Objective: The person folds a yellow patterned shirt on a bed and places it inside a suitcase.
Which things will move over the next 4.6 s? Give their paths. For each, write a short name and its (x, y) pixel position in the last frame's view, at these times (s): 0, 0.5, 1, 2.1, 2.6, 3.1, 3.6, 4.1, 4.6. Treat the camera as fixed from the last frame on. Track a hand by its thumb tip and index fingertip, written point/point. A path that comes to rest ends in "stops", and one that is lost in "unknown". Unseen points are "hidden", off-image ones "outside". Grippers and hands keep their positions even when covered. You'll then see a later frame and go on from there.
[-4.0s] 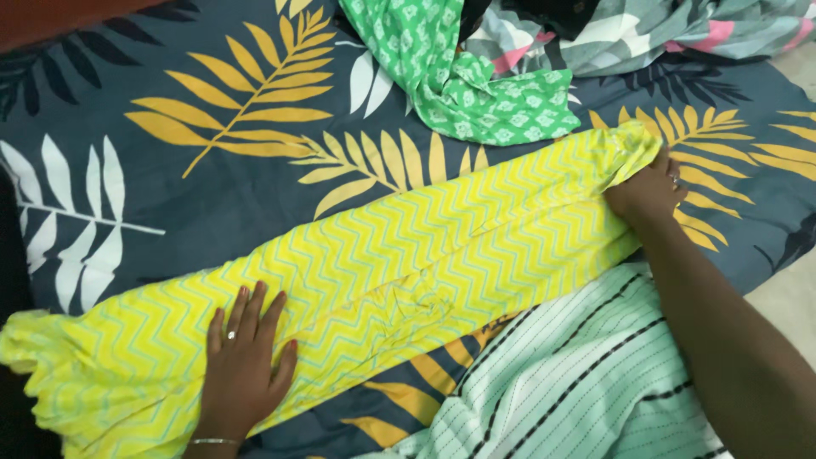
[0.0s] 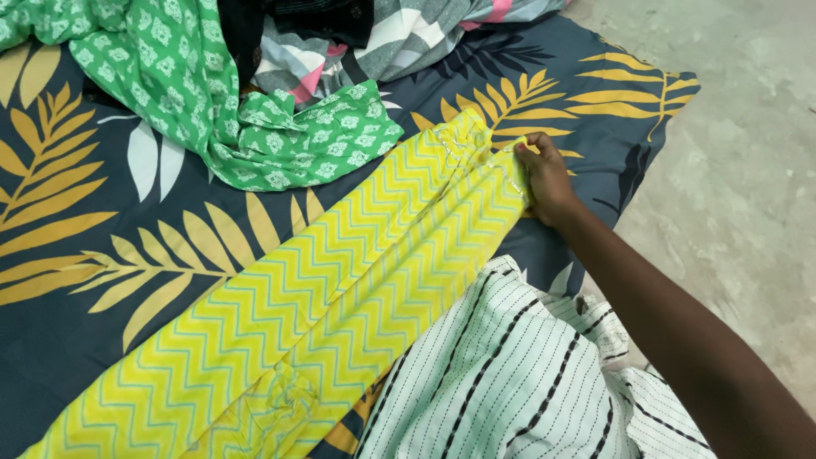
yellow zigzag-patterned shirt: (236, 363) (234, 371) (253, 361) (172, 444) (159, 458) (181, 437) (192, 411) (181, 423) (188, 406)
right hand: (520, 148)/(522, 148) (490, 174)/(499, 168) (493, 154)/(498, 130) (260, 332)/(260, 280) unknown

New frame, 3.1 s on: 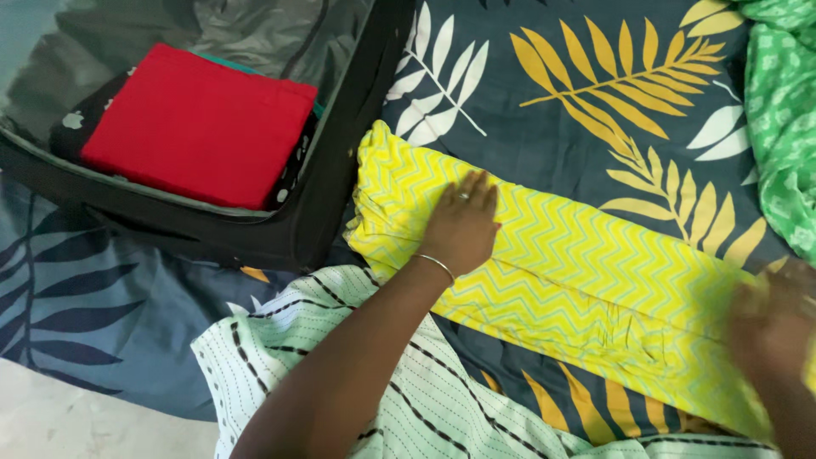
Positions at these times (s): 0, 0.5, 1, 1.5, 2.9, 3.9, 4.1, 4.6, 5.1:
yellow zigzag-patterned shirt: (580, 287) (637, 289) (592, 282) (604, 278) (568, 259) (526, 246) (528, 246) (564, 249) (539, 253)
left hand: (497, 226)/(487, 182) (513, 259)/(508, 200) (522, 252)/(522, 194) (517, 247)/(517, 193) (513, 248)/(512, 194) (771, 290)/(732, 293) (740, 256)/(719, 250) (701, 318)/(674, 274) (684, 334)/(665, 290)
right hand: (754, 309)/(760, 289) (549, 253)/(558, 215) (790, 323)/(807, 288) outside (648, 302)/(682, 259) (784, 268)/(782, 252) (775, 272)/(771, 254) (738, 236)/(744, 223) (693, 230)/(704, 226)

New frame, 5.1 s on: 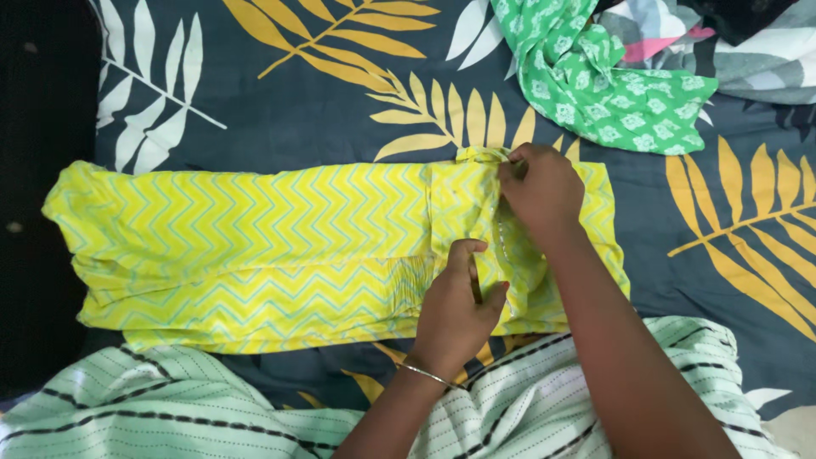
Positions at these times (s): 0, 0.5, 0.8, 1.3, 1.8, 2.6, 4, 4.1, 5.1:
left hand: (506, 288)/(479, 248) (487, 285)/(467, 254) (468, 305)/(446, 285) (482, 305)/(468, 267) (474, 307)/(440, 279) (474, 280)/(475, 277) (463, 276)/(443, 258) (463, 274)/(439, 253) (472, 280)/(455, 266)
right hand: (501, 167)/(511, 158) (469, 178)/(457, 151) (509, 153)/(501, 141) (467, 179)/(469, 177) (489, 181)/(474, 156) (500, 172)/(486, 168) (459, 225)/(456, 184) (461, 211)/(460, 180) (466, 210)/(454, 183)

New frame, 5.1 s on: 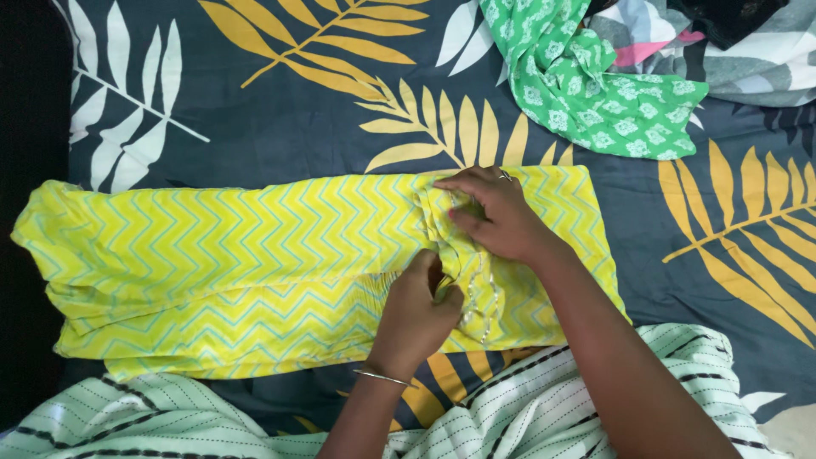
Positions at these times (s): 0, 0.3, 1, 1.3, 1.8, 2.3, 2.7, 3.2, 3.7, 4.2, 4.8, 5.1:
left hand: (461, 288)/(443, 272) (448, 287)/(437, 248) (489, 333)/(494, 316) (493, 332)/(494, 316) (510, 305)/(498, 300) (510, 297)/(470, 236) (499, 276)/(467, 234) (487, 279)/(458, 223) (487, 277)/(459, 221) (488, 278)/(460, 223) (562, 350)/(548, 275) (533, 335)/(535, 274)
right hand: (453, 215)/(440, 187) (476, 183)/(464, 164) (441, 214)/(440, 193) (446, 197)/(446, 176) (474, 181)/(454, 168) (481, 179)/(461, 166) (526, 142)/(520, 131) (550, 163)/(568, 140) (557, 190)/(595, 163) (563, 194)/(596, 165) (571, 179)/(581, 159) (567, 173)/(569, 153)

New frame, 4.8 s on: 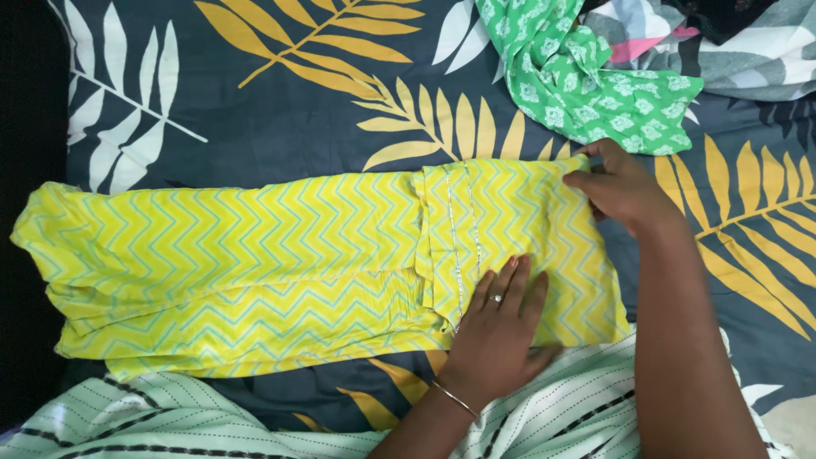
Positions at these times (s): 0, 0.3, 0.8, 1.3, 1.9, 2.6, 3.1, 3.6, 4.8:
yellow zigzag-patterned shirt: (334, 269) (331, 270) (335, 268) (317, 264) (254, 257) (258, 261) (320, 244) (331, 246) (317, 233)
left hand: (560, 350)/(545, 276) (532, 336)/(532, 275) (528, 333)/(541, 269) (459, 307)/(458, 258) (342, 302)/(356, 276) (325, 296)/(308, 279) (352, 316)/(336, 296) (361, 274)/(342, 274) (371, 175)/(352, 170)
right hand: (566, 180)/(576, 160) (562, 174)/(564, 154) (567, 147)/(566, 136) (484, 125)/(486, 117) (391, 239)/(384, 200) (409, 256)/(433, 226) (483, 224)/(489, 210) (386, 351)/(373, 266) (403, 321)/(385, 271)

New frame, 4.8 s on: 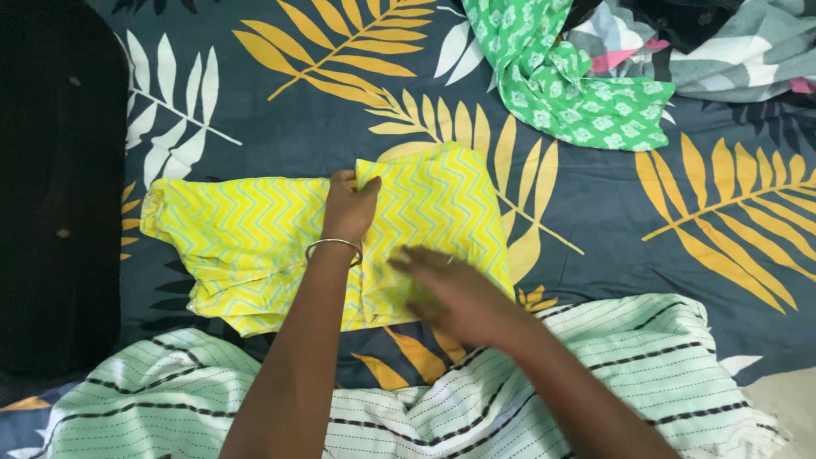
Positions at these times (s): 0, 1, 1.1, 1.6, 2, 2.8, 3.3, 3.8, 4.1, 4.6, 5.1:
left hand: (377, 179)/(360, 175) (377, 258)/(340, 219) (387, 237)/(373, 205) (427, 226)/(419, 188) (430, 229)/(418, 186) (446, 245)/(427, 194) (442, 295)/(401, 232) (432, 299)/(394, 238) (432, 299)/(394, 238) (431, 297)/(394, 237) (390, 255)/(352, 224)
right hand: (408, 307)/(391, 262) (437, 224)/(431, 197) (439, 221)/(431, 197) (439, 223)/(430, 186) (436, 224)/(442, 179) (432, 218)/(452, 172) (435, 210)/(464, 169) (404, 233)/(417, 184) (406, 230)/(421, 186) (434, 205)/(462, 167) (444, 166)/(452, 127)

